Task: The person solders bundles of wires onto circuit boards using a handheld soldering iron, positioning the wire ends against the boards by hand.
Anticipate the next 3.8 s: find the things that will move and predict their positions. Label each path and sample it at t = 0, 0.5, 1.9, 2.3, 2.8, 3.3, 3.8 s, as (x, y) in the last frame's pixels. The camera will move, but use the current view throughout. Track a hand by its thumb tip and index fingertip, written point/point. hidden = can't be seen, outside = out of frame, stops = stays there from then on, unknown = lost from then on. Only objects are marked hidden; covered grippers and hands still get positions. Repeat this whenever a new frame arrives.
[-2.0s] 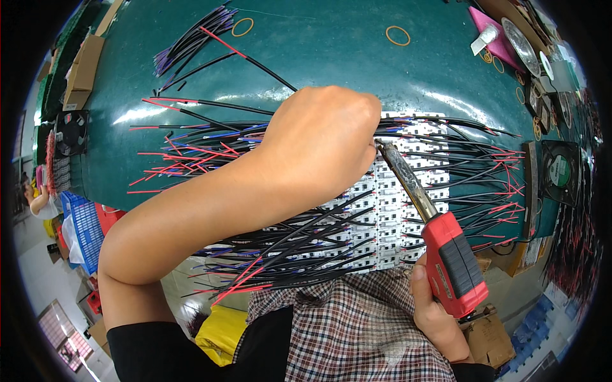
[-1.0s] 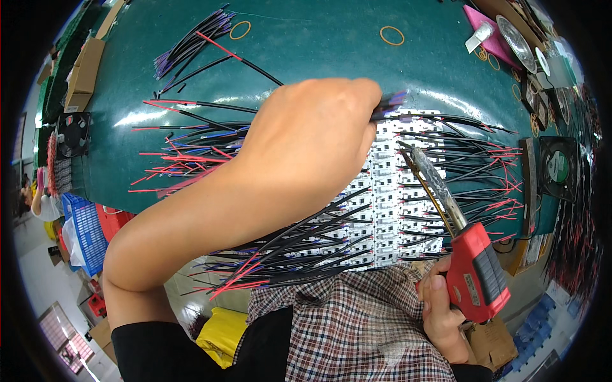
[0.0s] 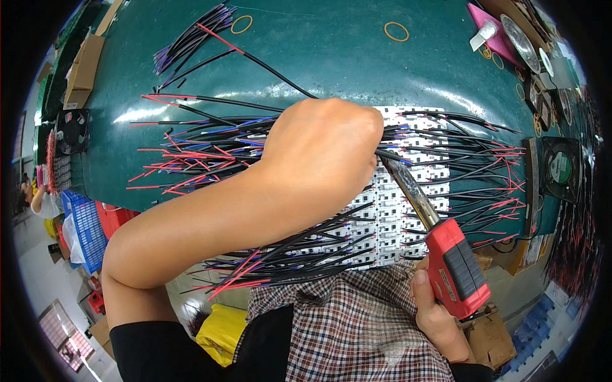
red soldering gun: (447, 248) (454, 252) (443, 252) (453, 255) (468, 257) (461, 263) (444, 256)
bundle of black wires with blue tips: (386, 136) (381, 131) (391, 140) (391, 139) (379, 124) (376, 145) (374, 149)
left hand: (360, 153)/(349, 138) (357, 149)/(347, 136) (360, 157)/(351, 139) (357, 153)/(351, 141) (355, 140)/(352, 124) (362, 153)/(349, 138) (362, 159)/(344, 148)
right hand: (410, 277)/(415, 265) (418, 279)/(424, 259) (407, 275)/(415, 264) (410, 280)/(416, 272) (426, 280)/(437, 260) (419, 288)/(425, 270) (408, 282)/(414, 271)

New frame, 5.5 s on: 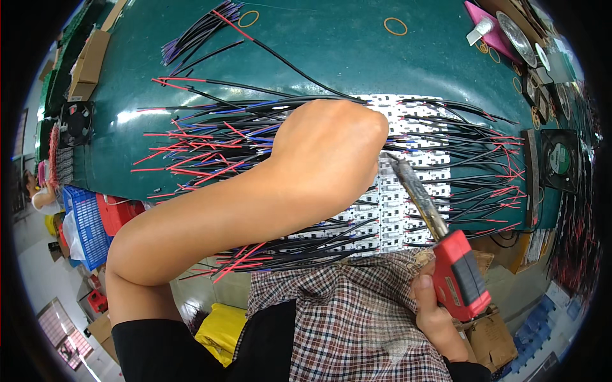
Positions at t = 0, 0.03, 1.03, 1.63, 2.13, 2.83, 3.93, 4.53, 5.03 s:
red soldering gun: (453, 254) (457, 257) (457, 268) (441, 258) (454, 260) (445, 257) (468, 259) (469, 258) (463, 258)
bundle of black wires with blue tips: (390, 141) (392, 142) (379, 163) (383, 166) (386, 165) (386, 160) (88, 57) (102, 154) (69, 223)
left hand: (364, 152)/(351, 143) (364, 152)/(352, 143) (360, 169)/(357, 153) (360, 174)/(350, 161) (364, 172)/(351, 159) (363, 164)/(355, 151) (103, 63)/(141, 50) (77, 140)/(92, 125) (108, 213)/(109, 194)
right hand: (412, 282)/(417, 270) (413, 283)/(418, 270) (419, 292)/(423, 280) (410, 278)/(417, 268) (411, 286)/(416, 275) (408, 285)/(412, 271) (431, 276)/(434, 275) (438, 276)/(440, 263) (430, 277)/(432, 267)

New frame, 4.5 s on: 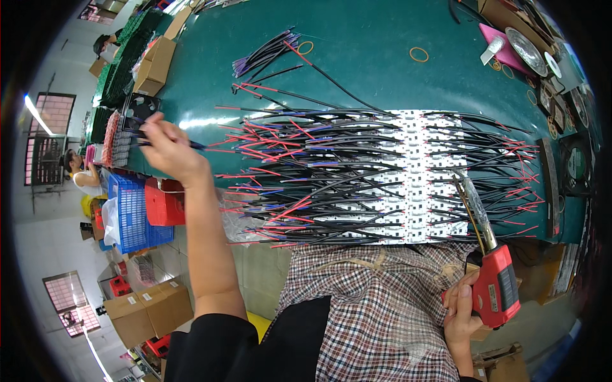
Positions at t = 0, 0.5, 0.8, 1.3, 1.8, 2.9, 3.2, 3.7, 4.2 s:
red soldering gun: (494, 265) (489, 267) (484, 271) (470, 266) (468, 263) (470, 266) (480, 274) (485, 273) (483, 284)
bundle of black wires with blue tips: (167, 141) (140, 172) (409, 216) (405, 171) (411, 173) (418, 172) (420, 174) (414, 155) (407, 186)
left hand: (146, 123)/(161, 115) (181, 174)/(183, 162) (393, 217)/(398, 206) (400, 179)/(390, 175) (403, 181)/(393, 174) (400, 177)/(391, 173) (401, 177)/(391, 174) (410, 167)/(395, 166) (401, 192)/(395, 183)
right hand: (464, 284)/(466, 272) (457, 287)/(460, 276) (452, 290)/(455, 282) (432, 297)/(441, 277) (433, 290)/(439, 274) (433, 293)/(439, 278) (444, 292)/(450, 288) (452, 292)/(456, 285) (447, 304)/(455, 290)

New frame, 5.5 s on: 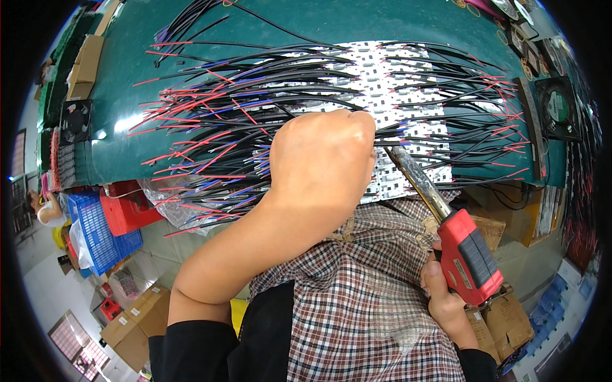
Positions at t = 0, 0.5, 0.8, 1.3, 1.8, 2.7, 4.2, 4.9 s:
red soldering gun: (460, 236) (455, 233) (455, 234) (475, 238) (480, 250) (451, 245) (460, 249) (452, 249)
bundle of black wires with blue tips: (379, 137) (380, 138) (384, 141) (378, 137) (372, 132) (373, 152) (378, 149) (381, 153)
left hand: (362, 145)/(352, 143) (363, 144)/(352, 142) (361, 147)/(354, 143) (373, 143)/(361, 134) (372, 138)/(366, 128) (365, 160)/(350, 156) stops
right hand: (421, 269)/(430, 245) (418, 267)/(422, 246) (424, 263)/(428, 246) (437, 266)/(441, 257) (442, 274)/(447, 263) (417, 276)/(421, 261) (425, 279)/(433, 258) (416, 281)/(419, 264)

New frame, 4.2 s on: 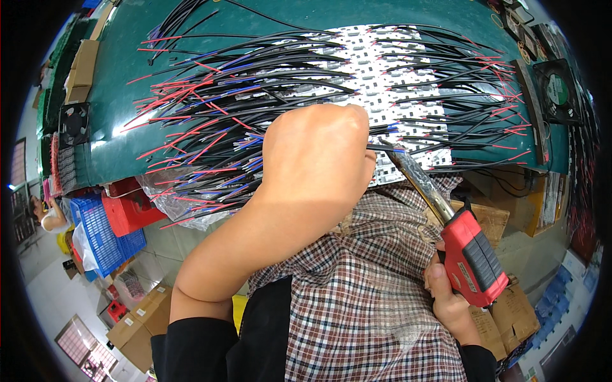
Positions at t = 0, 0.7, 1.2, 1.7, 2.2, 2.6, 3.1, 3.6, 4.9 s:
red soldering gun: (464, 237) (456, 237) (453, 238) (450, 234) (470, 239) (480, 239) (469, 252) (454, 247) (454, 249)
bundle of black wires with blue tips: (374, 133) (377, 137) (377, 133) (381, 141) (377, 135) (366, 126) (368, 151) (373, 151) (375, 152)
left hand: (356, 145)/(345, 140) (358, 147)/(347, 144) (355, 151)/(347, 143) (359, 151)/(347, 149) (357, 148)/(344, 144) (357, 139)/(346, 129) (357, 163)/(350, 153) (360, 162)/(349, 157) (361, 163)/(350, 160)
right hand: (428, 268)/(436, 247) (419, 271)/(422, 253) (420, 268)/(425, 256) (420, 263)/(425, 251) (433, 266)/(438, 265) (443, 263)/(447, 263) (436, 280)/(441, 257) (421, 276)/(426, 265) (420, 279)/(423, 268)

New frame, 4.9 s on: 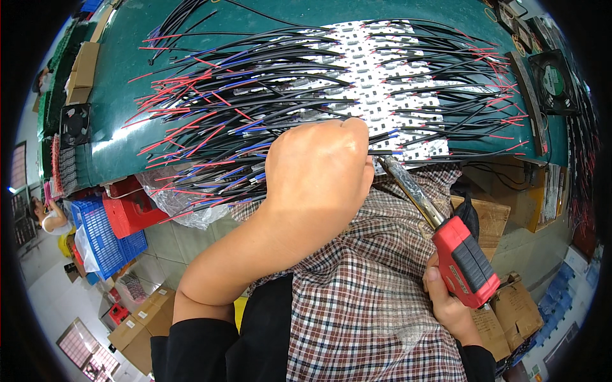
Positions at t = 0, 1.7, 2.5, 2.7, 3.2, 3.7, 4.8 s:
red soldering gun: (455, 242) (458, 251) (451, 253) (452, 252) (457, 255) (453, 254) (551, 249)
bundle of black wires with blue tips: (373, 143) (370, 194) (376, 196) (376, 195) (371, 186) (377, 188) (296, 181)
left hand: (359, 154)/(348, 151) (362, 169)/(354, 168) (364, 172)/(357, 172) (363, 171)/(355, 172) (360, 171)/(354, 168) (362, 171)/(356, 169) (402, 156)/(393, 111)
right hand: (422, 273)/(425, 262) (425, 283)/(430, 271) (422, 280)/(428, 267) (423, 282)/(429, 270) (423, 284)/(429, 273) (422, 284)/(428, 274) (519, 253)/(519, 247)

